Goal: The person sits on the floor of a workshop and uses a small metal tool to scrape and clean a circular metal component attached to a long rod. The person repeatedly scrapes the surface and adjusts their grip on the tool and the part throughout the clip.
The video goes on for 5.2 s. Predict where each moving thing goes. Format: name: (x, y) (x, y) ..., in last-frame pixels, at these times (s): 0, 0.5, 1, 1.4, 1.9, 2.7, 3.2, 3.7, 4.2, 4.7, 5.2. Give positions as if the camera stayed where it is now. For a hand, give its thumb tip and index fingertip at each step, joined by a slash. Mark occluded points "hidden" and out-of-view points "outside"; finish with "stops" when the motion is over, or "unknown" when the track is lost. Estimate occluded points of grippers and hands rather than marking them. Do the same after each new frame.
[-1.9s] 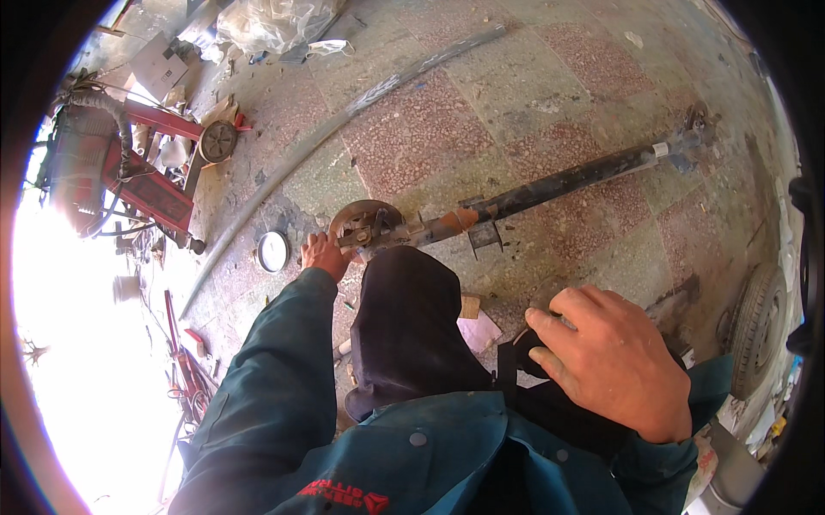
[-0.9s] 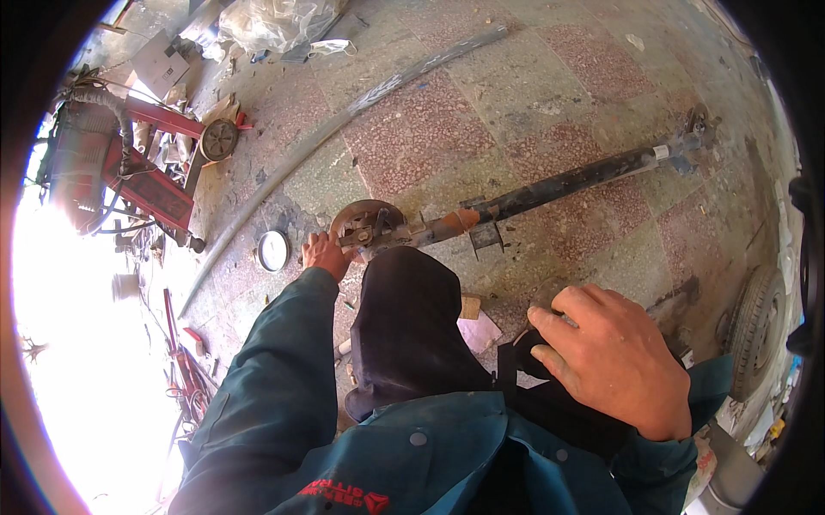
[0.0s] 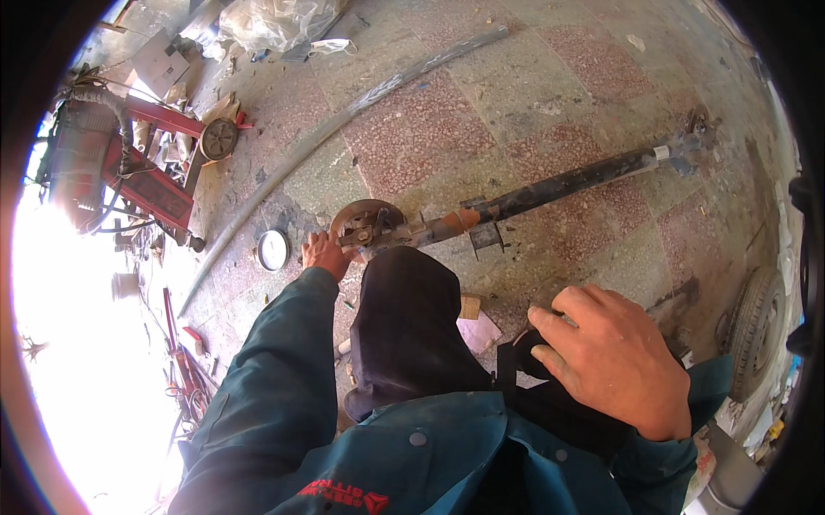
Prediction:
long black axle tube with bracket: (574, 180) (574, 180) (574, 180) (574, 180) (574, 180) (574, 180) (578, 180) (583, 182) (603, 191) (611, 203) (593, 208)
right hand: (544, 351)/(547, 322) (545, 353)/(545, 319) (545, 356)/(542, 317) (544, 354)/(542, 316) (543, 352)/(540, 315) (561, 254)/(560, 234) (538, 182)/(557, 199) (514, 187)/(527, 201) (529, 207)/(527, 206) (543, 208)/(541, 210) (512, 220)/(514, 227)

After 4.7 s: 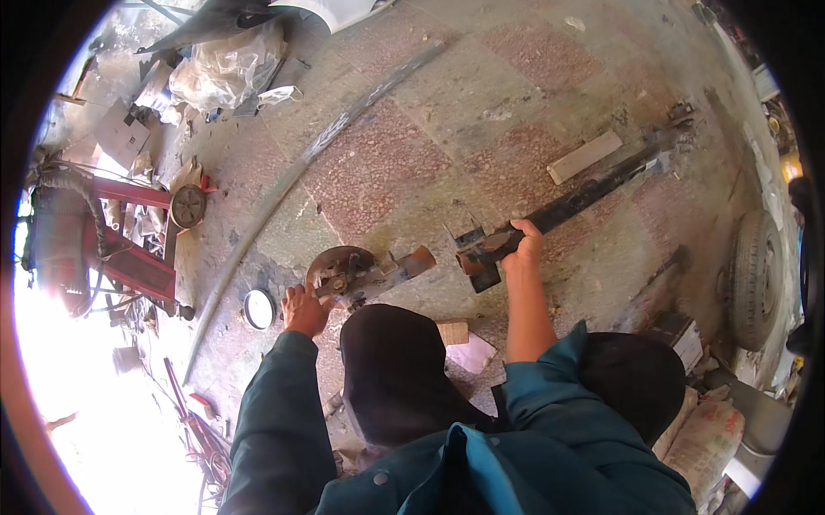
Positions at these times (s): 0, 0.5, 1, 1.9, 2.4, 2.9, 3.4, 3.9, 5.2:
long black axle tube with bracket: (583, 196) (567, 204) (563, 208) (562, 209) (562, 207) (558, 195) (554, 182) (544, 186) (532, 194)
left hand: (333, 300)/(309, 281) (333, 301)/(311, 288) (337, 300)/(313, 288) (336, 301)/(312, 287) (337, 299)/(314, 281) (337, 302)/(311, 277) (344, 292)/(318, 272) (345, 292)/(320, 276) (349, 287)/(323, 269)
right hand: (515, 217)/(514, 219) (488, 234)/(492, 239) (488, 233)/(494, 241) (490, 230)/(502, 240) (489, 226)/(503, 239) (491, 210)/(497, 218) (502, 185)/(507, 195) (504, 212)/(499, 221) (519, 208)/(527, 211)

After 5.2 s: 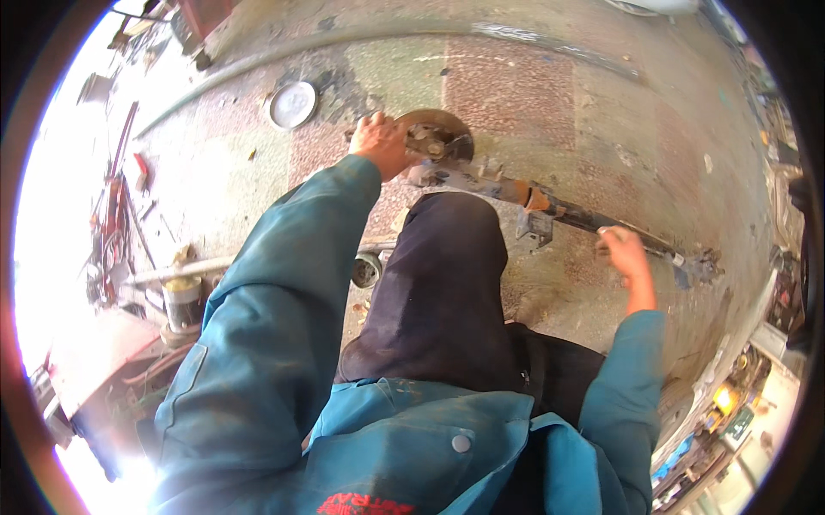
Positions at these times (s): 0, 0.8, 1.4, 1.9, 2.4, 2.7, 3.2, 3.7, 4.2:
left hand: (420, 158)/(407, 121) (406, 157)/(400, 117) (408, 160)/(396, 123) (409, 160)/(392, 130) (412, 160)/(400, 127) (410, 161)/(401, 127) (410, 162)/(399, 127) (415, 165)/(408, 123) (431, 179)/(422, 140)
right hand: (602, 230)/(599, 235) (645, 291)/(649, 276) (640, 288)/(643, 272) stops

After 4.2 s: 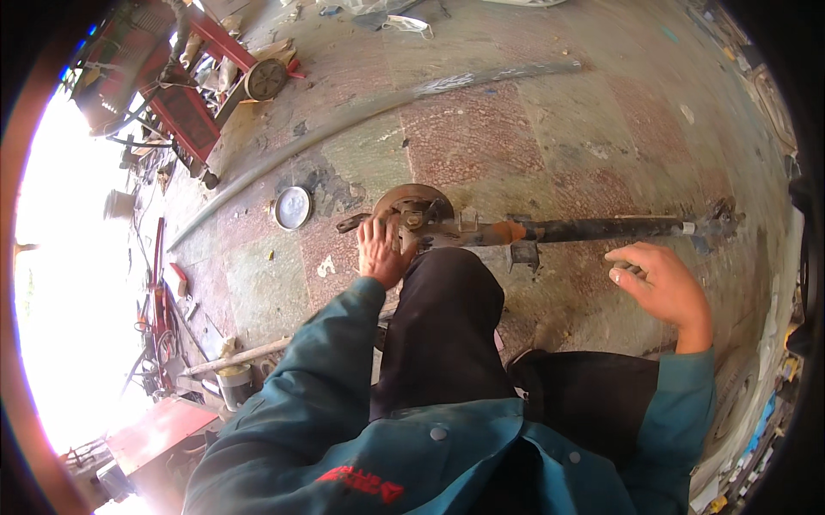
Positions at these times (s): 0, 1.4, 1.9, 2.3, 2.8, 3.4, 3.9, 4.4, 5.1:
left hand: (414, 244)/(395, 213) (421, 242)/(404, 204) (419, 241)/(400, 203) (420, 242)/(403, 202) (422, 241)/(408, 201) (425, 242)/(409, 205) stops
right hand: (614, 276)/(613, 260) (645, 335)/(653, 314) (611, 320)/(617, 302) (624, 331)/(630, 313) (634, 334)/(639, 316) (611, 308)/(614, 289) (520, 250)/(535, 215) (510, 251)/(516, 221) (511, 246)/(517, 229)

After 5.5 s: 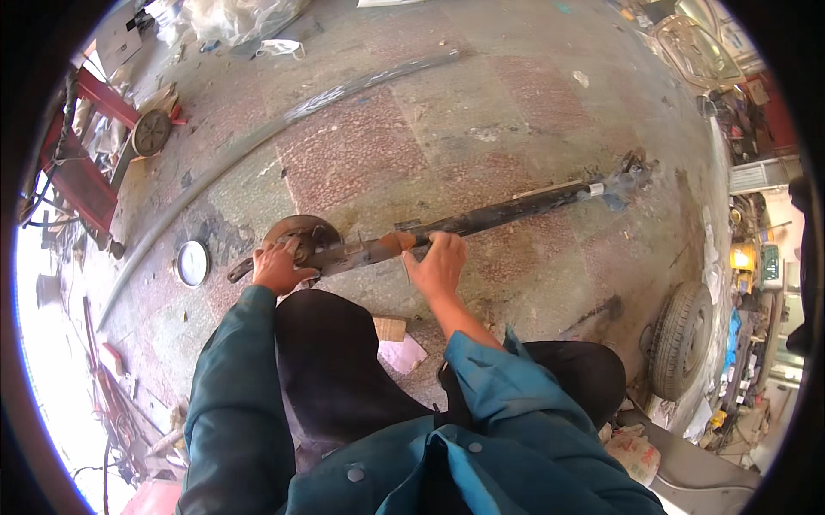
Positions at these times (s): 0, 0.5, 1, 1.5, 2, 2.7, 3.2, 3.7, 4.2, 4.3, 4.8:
right hand: (402, 254)/(434, 236) (404, 250)/(413, 256) (414, 247)/(420, 252) (418, 250)/(420, 252) stops

